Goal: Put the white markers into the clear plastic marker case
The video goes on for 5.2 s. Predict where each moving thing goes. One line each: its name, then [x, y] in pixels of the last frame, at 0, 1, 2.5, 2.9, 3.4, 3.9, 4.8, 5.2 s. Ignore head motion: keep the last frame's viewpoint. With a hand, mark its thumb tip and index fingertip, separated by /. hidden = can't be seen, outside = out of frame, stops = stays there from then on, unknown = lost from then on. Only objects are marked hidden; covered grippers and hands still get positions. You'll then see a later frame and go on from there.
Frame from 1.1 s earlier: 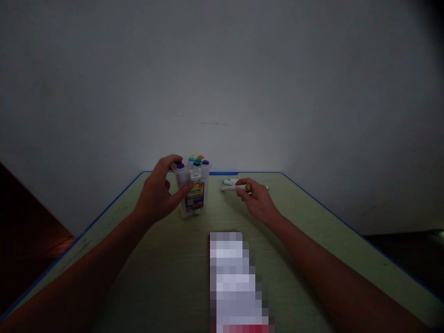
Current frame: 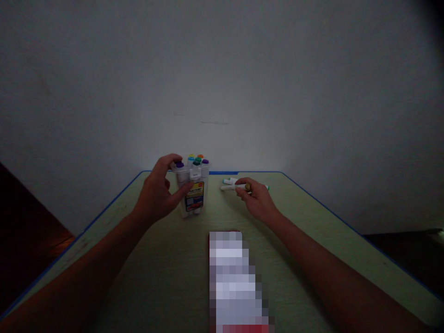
white marker with teal caps: hidden hidden [233, 189] [233, 186] [234, 184] [238, 190] [241, 178] [241, 184]
right hand: [237, 189]/[235, 186] [237, 189]/[235, 186] [186, 160]/[187, 164] [194, 158]/[192, 157] [244, 185]/[239, 182] [247, 196]/[242, 194] [236, 178]/[238, 178] [238, 176]/[243, 178]

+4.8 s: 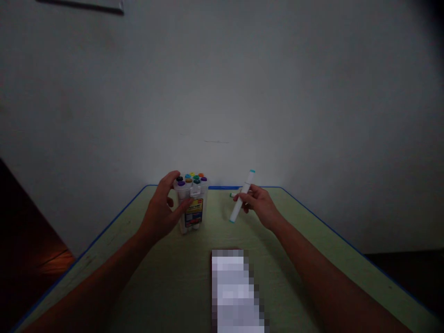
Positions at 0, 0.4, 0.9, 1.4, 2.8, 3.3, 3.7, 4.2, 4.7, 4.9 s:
white marker with teal caps: [242, 196] [243, 201] [236, 208] [230, 205] [229, 194] [247, 171] [192, 153] [180, 171] hidden hidden
right hand: [238, 196]/[240, 195] [240, 193]/[244, 195] [242, 189]/[243, 196] [240, 197]/[240, 199] [245, 190]/[247, 194] [266, 172]/[267, 174] [215, 137]/[216, 144] [185, 173]/[185, 169] [184, 179]/[185, 177] [181, 172]/[185, 174]

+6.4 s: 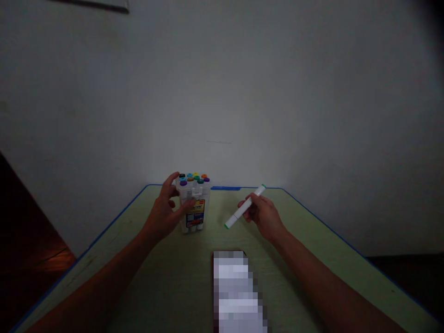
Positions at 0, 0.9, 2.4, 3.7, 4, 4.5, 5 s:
white marker with green caps: [245, 206] [234, 193] [256, 222] [249, 195] [246, 197] [244, 201] [249, 207]
right hand: [248, 194]/[249, 199] [253, 192]/[250, 194] [240, 199]/[239, 204] [245, 197]/[242, 197] [242, 201]/[238, 200] [237, 205]/[243, 204] [235, 205]/[241, 210]

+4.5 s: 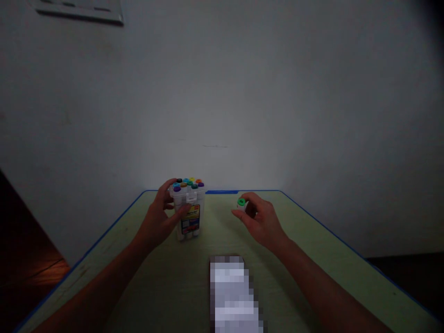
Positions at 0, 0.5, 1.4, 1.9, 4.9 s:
white marker with green caps: [241, 205] [246, 211] [239, 214] [232, 214] [243, 205]
left hand: [190, 206]/[177, 181] [189, 206]/[177, 181] [189, 206]/[173, 180] [188, 211]/[166, 184] unknown
right hand: [234, 210]/[240, 208] [233, 210]/[238, 215] [235, 211]/[233, 215] [233, 216]/[227, 214] [243, 206]/[240, 206]

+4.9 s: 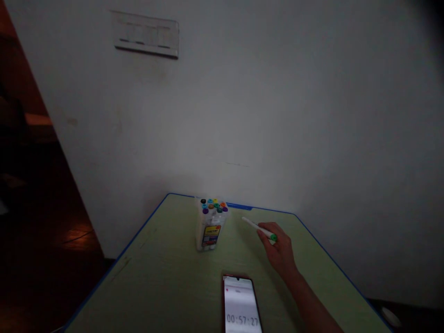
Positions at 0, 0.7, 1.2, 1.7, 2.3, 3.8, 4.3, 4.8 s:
white marker with green caps: [259, 229] [260, 229] [259, 227] [258, 227] [259, 227] [224, 194] [210, 208] hidden
right hand: [260, 231]/[257, 229] [261, 230]/[258, 228] [259, 228]/[256, 226] [258, 227]/[253, 224] [258, 227]/[253, 224] [215, 193]/[218, 197] [211, 198]/[210, 196] [216, 199]/[208, 199]

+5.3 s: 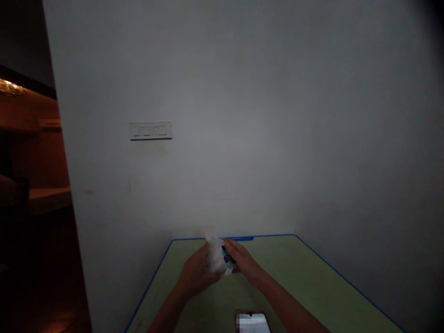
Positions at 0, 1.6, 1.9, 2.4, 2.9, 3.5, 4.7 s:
clear plastic marker case: [216, 258] [209, 267] [206, 267] [205, 265] [204, 270] [202, 271] [150, 270]
white marker with black caps: hidden [292, 252] [290, 248] [252, 244] [237, 256] [235, 253] [233, 256]
left hand: [219, 272]/[215, 246] [213, 272]/[209, 251] [210, 275]/[206, 251] [207, 276]/[206, 251] [206, 277]/[202, 253] [200, 278]/[200, 254] [156, 268]/[156, 247]
right hand: [224, 241]/[219, 242] [282, 246]/[280, 250] [296, 262]/[286, 253] [266, 260]/[252, 250] [247, 276]/[238, 267] [240, 281]/[231, 254] [226, 282]/[221, 257]

